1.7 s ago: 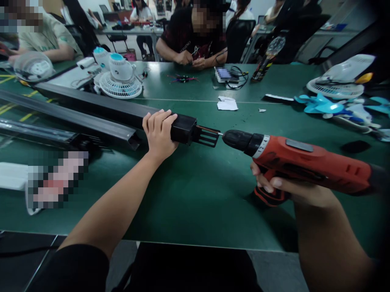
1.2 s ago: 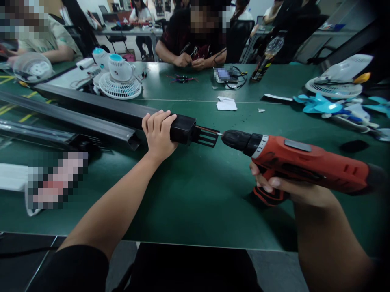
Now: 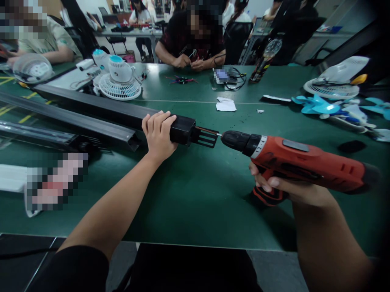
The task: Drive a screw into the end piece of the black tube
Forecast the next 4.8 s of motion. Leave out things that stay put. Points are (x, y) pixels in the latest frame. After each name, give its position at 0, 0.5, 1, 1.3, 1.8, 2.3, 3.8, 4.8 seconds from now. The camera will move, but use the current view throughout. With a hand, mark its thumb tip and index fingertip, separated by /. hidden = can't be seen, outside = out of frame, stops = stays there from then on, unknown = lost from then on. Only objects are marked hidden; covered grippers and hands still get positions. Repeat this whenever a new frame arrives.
right hand: (262, 178)/(252, 172) (263, 179)/(253, 171) (263, 179)/(252, 173) (264, 180)/(253, 171) (265, 180)/(252, 173) (263, 179)/(252, 173) (263, 180)/(253, 172) (267, 171)/(252, 165)

